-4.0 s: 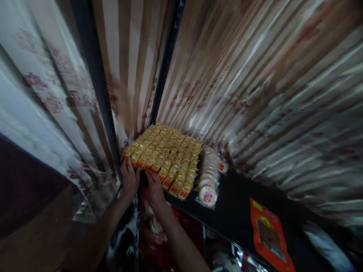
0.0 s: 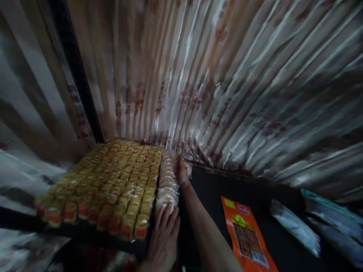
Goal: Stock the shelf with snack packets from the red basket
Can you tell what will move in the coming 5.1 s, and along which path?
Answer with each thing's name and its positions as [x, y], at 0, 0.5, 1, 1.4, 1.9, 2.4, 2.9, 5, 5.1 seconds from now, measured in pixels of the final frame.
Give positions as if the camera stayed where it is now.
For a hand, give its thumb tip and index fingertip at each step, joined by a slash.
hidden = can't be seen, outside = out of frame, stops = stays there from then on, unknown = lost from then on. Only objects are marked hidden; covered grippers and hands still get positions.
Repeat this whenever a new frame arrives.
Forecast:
round white snack packet with red label: [188, 169] [188, 169] [188, 169] [182, 170] [197, 192] [173, 228] [162, 226] [159, 224] [159, 224]
round white snack packet with red label: hidden hidden hidden hidden hidden hidden hidden [134, 270] outside
left hand: [173, 227]/[181, 217] [168, 226]/[178, 218] [166, 226]/[177, 215] [167, 227]/[178, 217] [167, 242]/[176, 232] [153, 254]/[163, 236] outside/[165, 249] unknown

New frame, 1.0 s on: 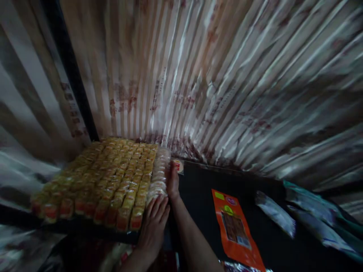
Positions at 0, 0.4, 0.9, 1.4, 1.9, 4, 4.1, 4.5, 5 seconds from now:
round white snack packet with red label: [178, 165] [177, 165] [191, 186] [168, 219] [157, 217] [154, 215] stops
round white snack packet with red label: hidden hidden hidden hidden hidden [131, 259] [130, 267] outside outside
left hand: [161, 217]/[172, 206] [162, 217]/[172, 208] [162, 231]/[170, 222] [148, 242]/[158, 226] [147, 258]/[159, 237] unknown

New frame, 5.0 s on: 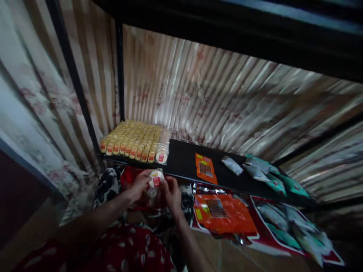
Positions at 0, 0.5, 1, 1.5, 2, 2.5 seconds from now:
round white snack packet with red label: [156, 180] [165, 177] [162, 160] [162, 157] [165, 159] [162, 158]
left hand: [153, 180]/[154, 172] [159, 175]/[160, 169] [159, 172]/[162, 163] [161, 172]/[163, 161] [164, 173]/[167, 167] [167, 192]/[172, 187]
right hand: [165, 181]/[165, 178] [168, 179]/[167, 178] [165, 160]/[164, 161] [166, 158]/[167, 156] [170, 160]/[170, 159] [164, 157]/[166, 155]

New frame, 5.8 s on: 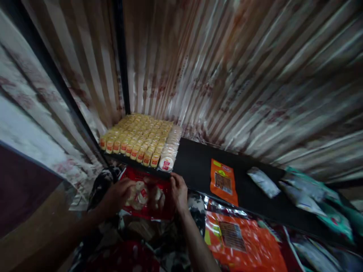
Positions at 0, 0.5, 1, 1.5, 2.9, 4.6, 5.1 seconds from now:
left hand: [139, 187]/[143, 182] [162, 175]/[167, 166] [163, 176]/[167, 166] [165, 175]/[169, 164] [164, 178]/[169, 165] [147, 192]/[148, 194] unknown
right hand: [172, 178]/[170, 174] [171, 165]/[174, 161] [171, 163]/[173, 159] [175, 157]/[178, 155] unknown

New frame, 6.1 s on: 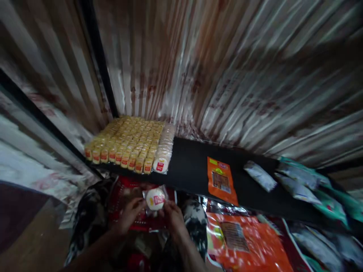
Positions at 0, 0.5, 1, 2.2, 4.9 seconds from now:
round white snack packet with red label: [155, 199] [156, 202] [168, 189] [160, 168] [161, 169]
left hand: [147, 201]/[145, 201] [152, 202]/[159, 194] [153, 187]/[157, 177] [156, 187]/[161, 175] [147, 203]/[145, 203]
right hand: [164, 200]/[163, 205] [167, 202]/[169, 191] [170, 191]/[169, 187] [164, 172]/[168, 165] [154, 195]/[152, 198]

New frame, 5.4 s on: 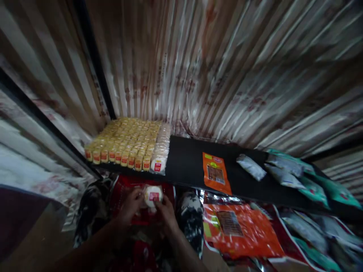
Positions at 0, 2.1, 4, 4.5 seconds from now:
round white snack packet with red label: [153, 196] [177, 134] stops
left hand: [146, 195]/[145, 195] [181, 136]/[183, 136] unknown
right hand: [154, 197]/[155, 193] [180, 136]/[181, 136] unknown

